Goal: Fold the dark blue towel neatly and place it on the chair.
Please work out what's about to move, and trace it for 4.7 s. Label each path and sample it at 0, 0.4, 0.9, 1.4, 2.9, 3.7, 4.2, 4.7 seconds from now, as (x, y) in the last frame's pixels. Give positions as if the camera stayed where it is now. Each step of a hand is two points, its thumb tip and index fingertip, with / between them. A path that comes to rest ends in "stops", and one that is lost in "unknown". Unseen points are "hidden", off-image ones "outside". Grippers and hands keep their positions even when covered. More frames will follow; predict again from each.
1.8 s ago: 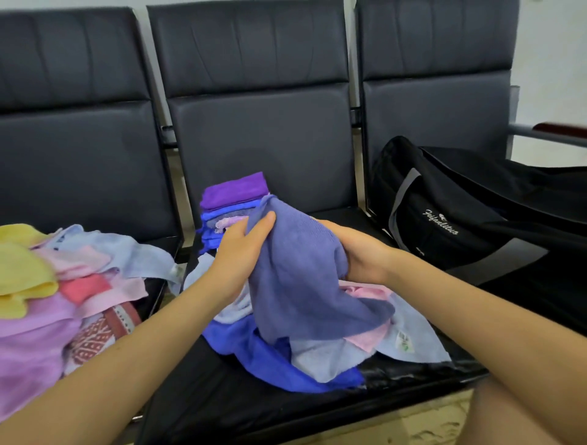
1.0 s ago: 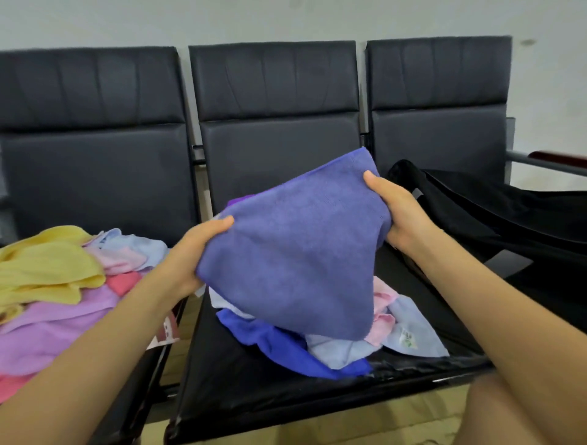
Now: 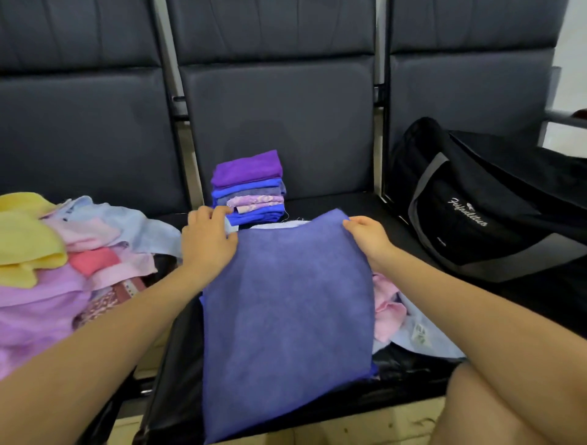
dark blue towel: (287, 312) (282, 287) (295, 302) (283, 294) (296, 303) (290, 304) (288, 301) (263, 307)
left hand: (231, 233)/(227, 215) (322, 340)/(313, 324) (314, 338)/(307, 323) (302, 355)/(311, 353) (212, 270)/(224, 273) (215, 277)/(208, 259) (280, 325)/(277, 305) (243, 289)/(252, 300)
right hand: (343, 224)/(339, 227) (349, 252)/(346, 259) (364, 261)/(364, 274) (341, 343)/(356, 333) (353, 254)/(347, 257) (343, 268)/(353, 279) (342, 275)/(346, 276) (278, 288)/(276, 301)

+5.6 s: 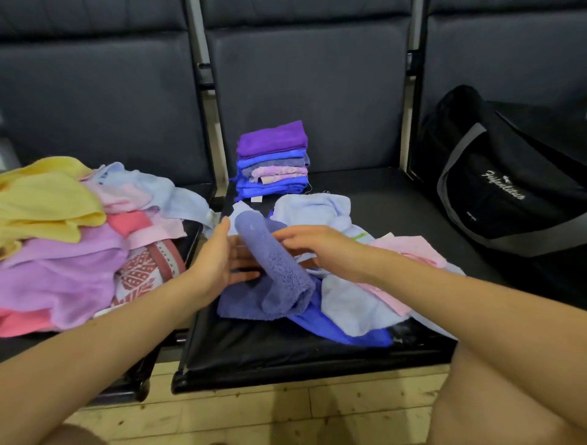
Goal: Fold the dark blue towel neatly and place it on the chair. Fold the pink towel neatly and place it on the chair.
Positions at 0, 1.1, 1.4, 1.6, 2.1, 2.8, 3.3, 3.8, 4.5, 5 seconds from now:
dark blue towel: (273, 273) (249, 270) (246, 256) (279, 217) (284, 182) (272, 128) stops
pink towel: (405, 255) (405, 255) (405, 255) (405, 255) (405, 255) (405, 255) (405, 255) (402, 273) (347, 219) (326, 265)
left hand: (230, 215)/(264, 238) (234, 235)/(232, 244) (234, 208)/(238, 214) (251, 182)/(271, 201) (254, 170)/(251, 160) (247, 133)/(250, 130) (282, 165)/(288, 173) (358, 265)/(352, 276) (273, 177)/(286, 177) (287, 228)/(284, 205)
right hand: (281, 244)/(265, 245) (255, 260)/(255, 260) (247, 249)/(242, 246) (280, 210)/(283, 209) (314, 194)/(313, 198) (298, 113)/(304, 119) (347, 163)/(339, 168) (381, 255)/(399, 250) (414, 174)/(401, 179) (370, 242)/(377, 256)

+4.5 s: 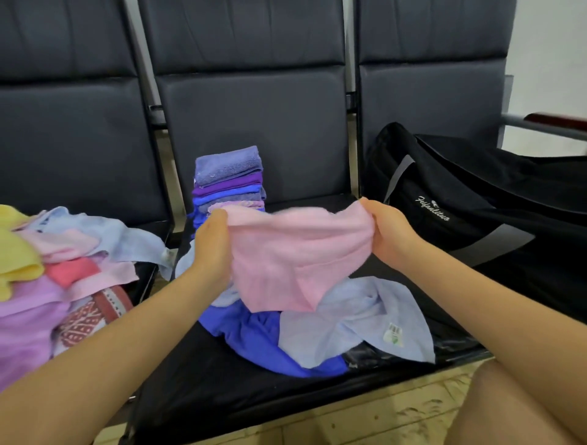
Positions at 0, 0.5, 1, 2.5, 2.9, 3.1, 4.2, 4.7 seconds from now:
pink towel: (293, 252) (282, 298) (286, 294) (272, 293) (263, 282) (262, 279) (273, 301) (272, 286)
left hand: (224, 215)/(237, 214) (243, 262)/(239, 239) (252, 277)/(243, 286) (208, 239)/(205, 242) (264, 327)/(251, 339) (268, 354)/(252, 339) (221, 306)/(223, 322) (205, 255)/(214, 262)
right hand: (355, 204)/(345, 209) (325, 269)/(333, 282) (328, 249)/(322, 256) (317, 245)/(319, 233) (290, 351)/(285, 337) (287, 331)/(284, 332) (328, 305)/(343, 311) (320, 248)/(321, 255)

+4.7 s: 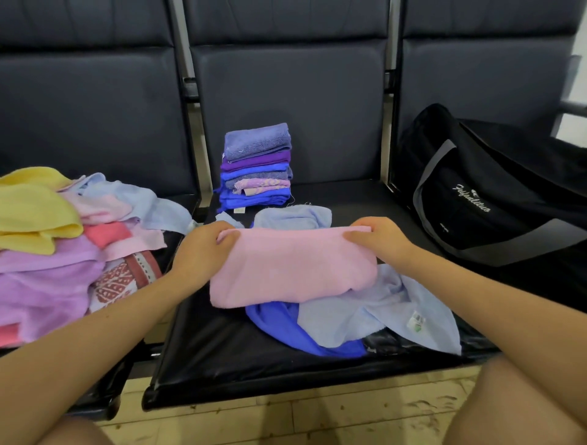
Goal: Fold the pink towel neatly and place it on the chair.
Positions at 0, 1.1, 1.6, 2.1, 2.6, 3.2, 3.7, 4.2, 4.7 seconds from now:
pink towel: (293, 266) (295, 270) (295, 265) (278, 265) (269, 255) (248, 266) (249, 199) (241, 139) (251, 125)
left hand: (230, 229)/(238, 236) (232, 241)/(234, 246) (232, 244)/(232, 237) (233, 254)/(234, 251) (228, 251)/(231, 243) (235, 249)/(232, 254) (236, 192)/(260, 201) (226, 143)/(223, 136) (230, 133)/(222, 132)
right hand: (346, 231)/(346, 239) (340, 249)/(348, 253) (349, 231)/(349, 232) (316, 248)/(320, 253) (299, 224)/(300, 233) (264, 263)/(269, 266) (268, 206)/(262, 208) (280, 154)/(277, 152) (301, 129)/(300, 134)

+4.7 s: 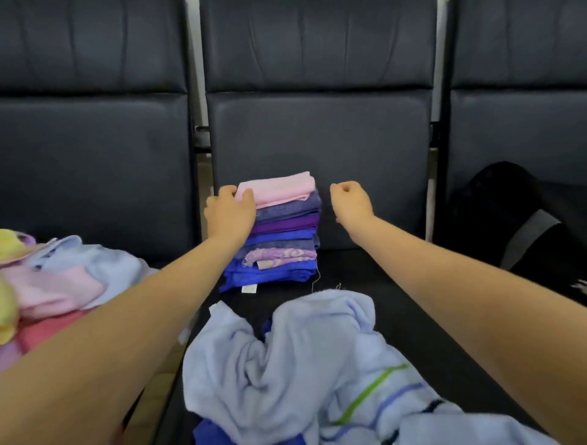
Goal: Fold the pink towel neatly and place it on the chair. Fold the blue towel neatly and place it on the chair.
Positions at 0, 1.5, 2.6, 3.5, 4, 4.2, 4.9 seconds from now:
bright blue towel: (216, 434) (216, 434) (216, 434) (321, 427) (292, 337) (341, 377) (330, 408)
light blue towel: (284, 362) (302, 330) (322, 426) (407, 363) outside stops
left hand: (245, 190)/(235, 188) (271, 301)/(254, 322) (250, 359)/(236, 334) (263, 320)/(277, 328) (267, 163)/(310, 160) (290, 166)/(326, 182) (314, 313)/(277, 338)
right hand: (333, 186)/(331, 192) (354, 257)/(348, 268) (349, 365)/(353, 344) (419, 300)/(436, 334) (345, 260)/(333, 227) (340, 263)/(321, 258) (367, 269)/(384, 313)

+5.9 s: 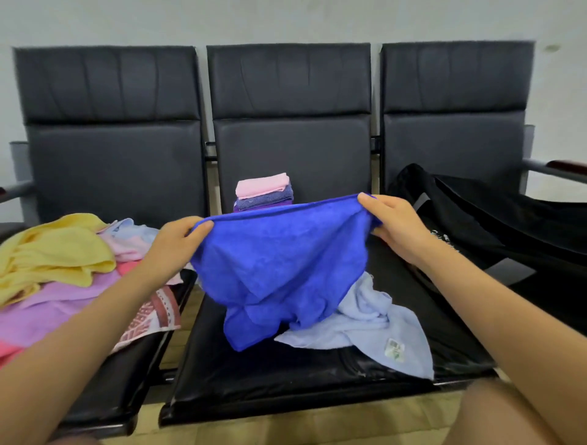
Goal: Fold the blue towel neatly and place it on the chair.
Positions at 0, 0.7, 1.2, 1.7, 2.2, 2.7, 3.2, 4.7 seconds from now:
bright blue towel: (280, 261) (313, 342) (313, 332) (314, 334) (312, 312) (313, 300) (301, 294) (313, 302)
left hand: (208, 221)/(211, 238) (236, 258)/(240, 262) (231, 245)/(232, 259) (244, 264)/(235, 250) (293, 387)/(284, 364) (289, 338)/(283, 346) (272, 306)/(257, 309) (245, 270)/(243, 283)
right hand: (356, 197)/(350, 214) (368, 235)/(364, 241) (355, 239)/(360, 254) (351, 242)/(353, 232) (322, 397)/(332, 367) (326, 325)/(332, 327) (354, 283)/(356, 288) (373, 257)/(375, 269)

